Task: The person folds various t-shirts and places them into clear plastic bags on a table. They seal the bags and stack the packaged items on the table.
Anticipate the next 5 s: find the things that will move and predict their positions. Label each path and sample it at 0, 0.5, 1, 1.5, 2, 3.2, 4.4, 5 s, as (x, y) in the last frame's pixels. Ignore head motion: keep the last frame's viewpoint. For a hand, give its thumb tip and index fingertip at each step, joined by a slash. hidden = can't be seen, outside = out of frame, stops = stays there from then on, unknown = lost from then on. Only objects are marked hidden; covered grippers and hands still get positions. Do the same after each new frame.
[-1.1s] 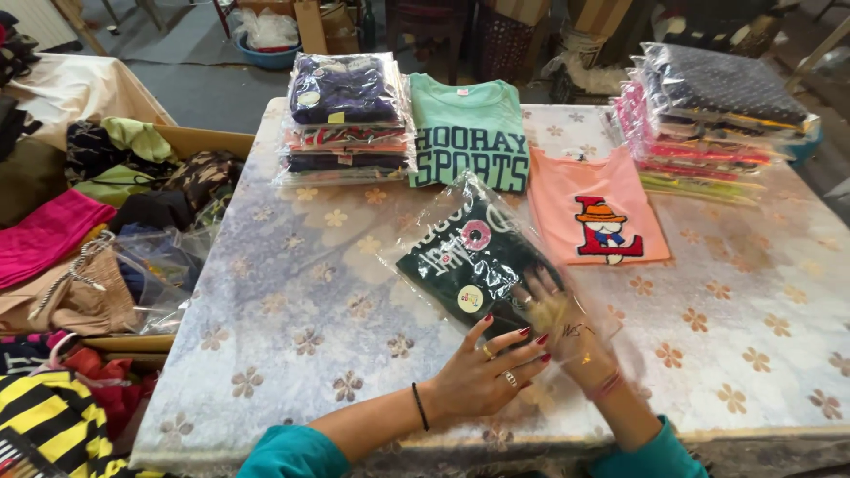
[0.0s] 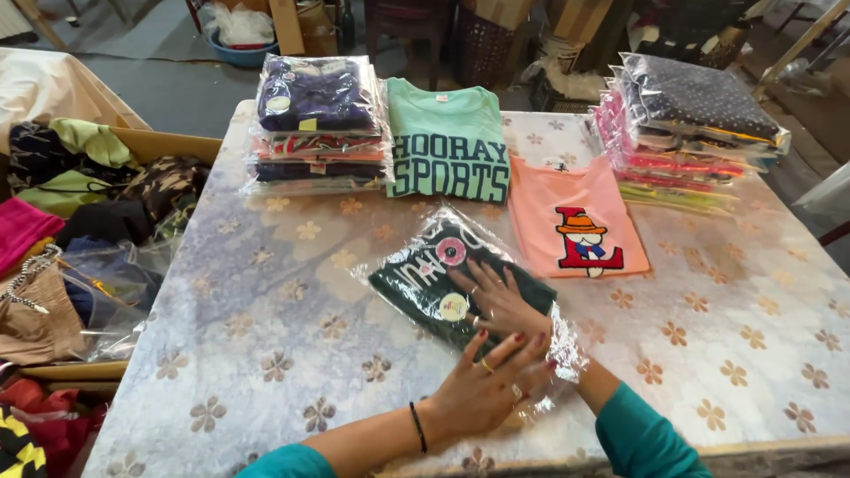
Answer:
dark green t-shirt in clear plastic bag: (461, 285) (442, 274) (449, 285) (446, 292) (454, 286) (464, 288) (469, 320) (480, 324)
left hand: (525, 388)/(550, 357) (519, 399)/(543, 372) (533, 414)/(553, 388) (543, 445)/(566, 398) (538, 443)/(562, 408) (516, 399)/(520, 340) (380, 220)/(396, 221) (416, 243)/(411, 249)
right hand: (464, 315)/(456, 270) (424, 305)/(407, 257) (471, 364)/(440, 344) (482, 354)/(471, 339) (478, 353)/(466, 314) (536, 402)/(524, 375) (512, 247)/(503, 239) (516, 236)/(509, 237)

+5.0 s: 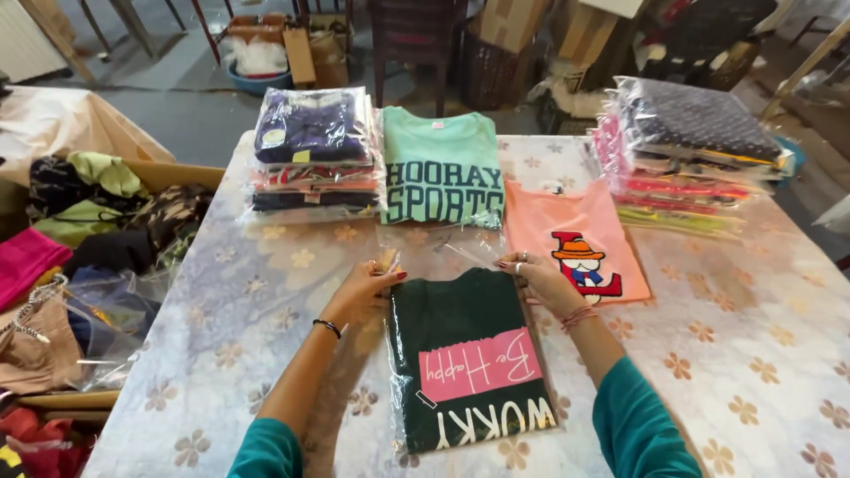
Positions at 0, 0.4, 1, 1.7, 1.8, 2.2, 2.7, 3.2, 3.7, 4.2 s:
dark green t-shirt in clear plastic bag: (469, 356) (463, 356) (468, 357) (476, 353) (473, 358) (471, 341) (467, 387) (372, 241) (315, 109) (318, 123)
left hand: (402, 271)/(397, 277) (392, 269)/(388, 277) (391, 274)/(402, 278) (407, 280)/(400, 275) (415, 295)/(411, 291) (419, 293)/(420, 278) (409, 273)/(410, 257) (369, 203)/(361, 191) (325, 131)/(331, 117) (329, 188)/(317, 142)
right hand: (506, 262)/(499, 263) (505, 266)/(495, 259) (528, 278)/(519, 275) (508, 286)/(516, 265) (508, 286)/(514, 257) (508, 296)/(507, 284) (488, 331)/(470, 310) (482, 293)/(461, 293) (482, 299)/(459, 297) (477, 303)/(457, 298)

